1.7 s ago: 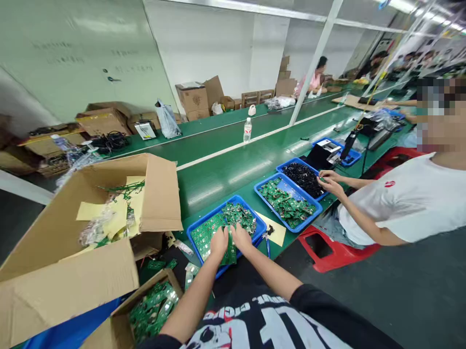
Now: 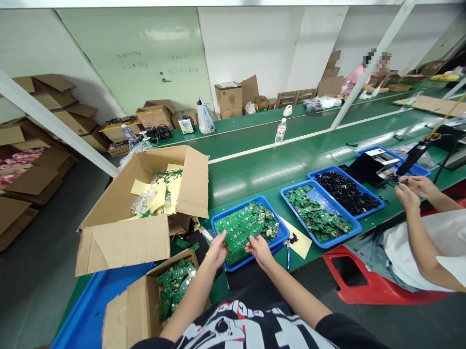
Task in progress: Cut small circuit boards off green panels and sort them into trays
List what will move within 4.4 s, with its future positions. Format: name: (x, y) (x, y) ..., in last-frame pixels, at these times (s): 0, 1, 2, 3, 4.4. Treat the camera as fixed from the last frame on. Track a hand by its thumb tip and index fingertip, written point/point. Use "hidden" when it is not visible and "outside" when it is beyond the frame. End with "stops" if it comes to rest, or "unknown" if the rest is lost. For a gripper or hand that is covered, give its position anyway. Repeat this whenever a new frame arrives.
green circuit panel section: (239, 247) (239, 240) (243, 244) (208, 264) (192, 273)
left hand: (225, 228)/(230, 229) (236, 242)/(234, 237) (240, 236)/(241, 231) (217, 260)/(212, 259) (188, 267)/(189, 267)
right hand: (250, 236)/(252, 240) (246, 235)/(248, 229) (250, 235)/(249, 236) (219, 247)/(223, 251) (204, 252)/(212, 248)

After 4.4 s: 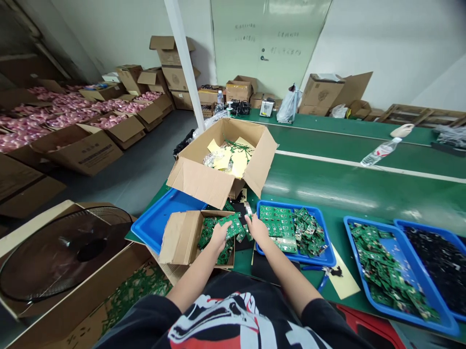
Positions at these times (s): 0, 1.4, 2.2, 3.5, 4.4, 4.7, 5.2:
green circuit panel section: (233, 226) (308, 226) (305, 219) hidden hidden hidden hidden
left hand: (233, 219)/(232, 220) (314, 225)/(306, 223) (309, 211)/(304, 220) (274, 228)/(268, 213) (293, 221)/(287, 217) stops
right hand: (247, 217)/(252, 218) (324, 221)/(322, 228) (311, 215)/(308, 221) (299, 232)/(295, 232) (295, 216)/(290, 220) (296, 219)/(293, 223) (301, 218)/(299, 222)

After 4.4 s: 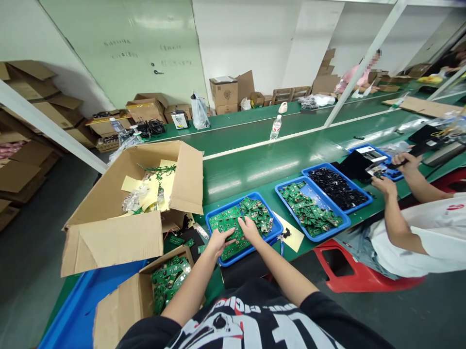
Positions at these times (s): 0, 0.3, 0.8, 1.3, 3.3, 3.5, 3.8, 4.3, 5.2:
green circuit panel section: (234, 238) (234, 238) (237, 236) (237, 231) (240, 240) (241, 239) (245, 235) (246, 235) (249, 238)
left hand: (237, 226)/(233, 224) (240, 227)/(235, 225) (240, 227)/(234, 226) (236, 217)/(236, 219) (231, 224)/(228, 225) (232, 223)/(232, 225) (242, 224)/(242, 230) (243, 221)/(246, 226) (244, 244)/(241, 221)
right hand: (239, 219)/(238, 225) (241, 220)/(243, 224) (245, 217)/(247, 220) (241, 212)/(241, 218) (273, 216)/(272, 214) (271, 219)/(271, 215) (253, 222)/(251, 225) (251, 220)/(247, 228) (265, 244)/(264, 237)

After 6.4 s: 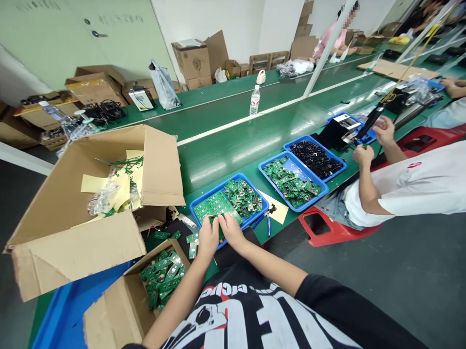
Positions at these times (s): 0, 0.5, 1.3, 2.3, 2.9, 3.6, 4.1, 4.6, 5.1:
blue-handled cutters: (268, 222) (268, 222) (268, 222) (268, 222) (268, 222) (268, 222) (253, 252) (261, 285) hidden
full green circuit panel: (213, 206) (213, 206) (213, 206) (210, 223) (209, 226) (190, 262) outside outside hidden
green circuit panel section: (219, 223) (221, 224) (245, 204) hidden hidden hidden hidden hidden hidden
left hand: (218, 218)/(217, 223) (219, 217)/(221, 223) (242, 192)/(235, 189) (206, 223)/(206, 223) (198, 233)/(199, 230) (184, 277)/(178, 271) outside outside outside
right hand: (219, 217)/(221, 224) (222, 217)/(222, 223) (250, 199)/(249, 200) (237, 227)/(238, 226) (229, 228)/(232, 224) (260, 224)/(274, 221) (259, 229)/(277, 223) (273, 234)/(271, 232) outside

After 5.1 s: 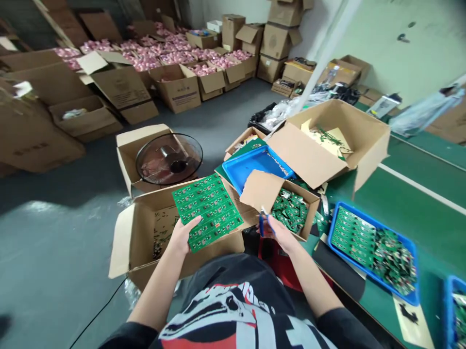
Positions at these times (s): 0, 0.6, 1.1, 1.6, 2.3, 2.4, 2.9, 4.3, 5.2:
blue-handled cutters: (264, 222) (199, 230) (201, 225) (199, 238) (201, 235) (201, 234) (201, 228) (197, 215) (196, 218)
full green circuit panel: (208, 211) (175, 226) (170, 228) (165, 229) (154, 227) (155, 226) (157, 230) (165, 236) (158, 232)
left hand: (203, 218)/(198, 210) (171, 235)/(167, 226) (170, 234)/(163, 223) (161, 235)/(153, 222) (155, 235)/(146, 223) (157, 233)/(148, 224) (154, 239)/(149, 223) (164, 241)/(158, 226) (155, 238)/(148, 225)
right hand: (270, 217)/(259, 219) (214, 221)/(216, 230) (210, 221)/(212, 227) (211, 224)/(212, 236) (212, 229)/(213, 235) (211, 228)/(213, 233) (211, 221)/(207, 224) (203, 205)/(203, 215) (203, 207)/(203, 217)

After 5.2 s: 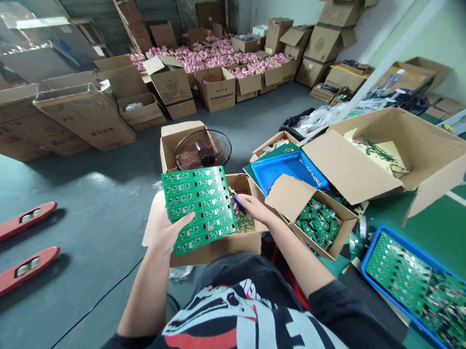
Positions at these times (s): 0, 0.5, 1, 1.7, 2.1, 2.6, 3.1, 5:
blue-handled cutters: (237, 202) (241, 210) (238, 202) (251, 192) (255, 197) (270, 203) (259, 212) (242, 207)
full green circuit panel: (199, 208) (197, 204) (196, 201) (214, 228) (224, 243) (225, 199) (218, 203) (203, 197)
right hand: (236, 196)/(232, 206) (242, 207)/(239, 219) (235, 205)/(234, 212) (241, 195)/(241, 193) (248, 211)/(249, 204) (262, 201)/(265, 201) (262, 208)/(253, 209) (240, 207)/(238, 215)

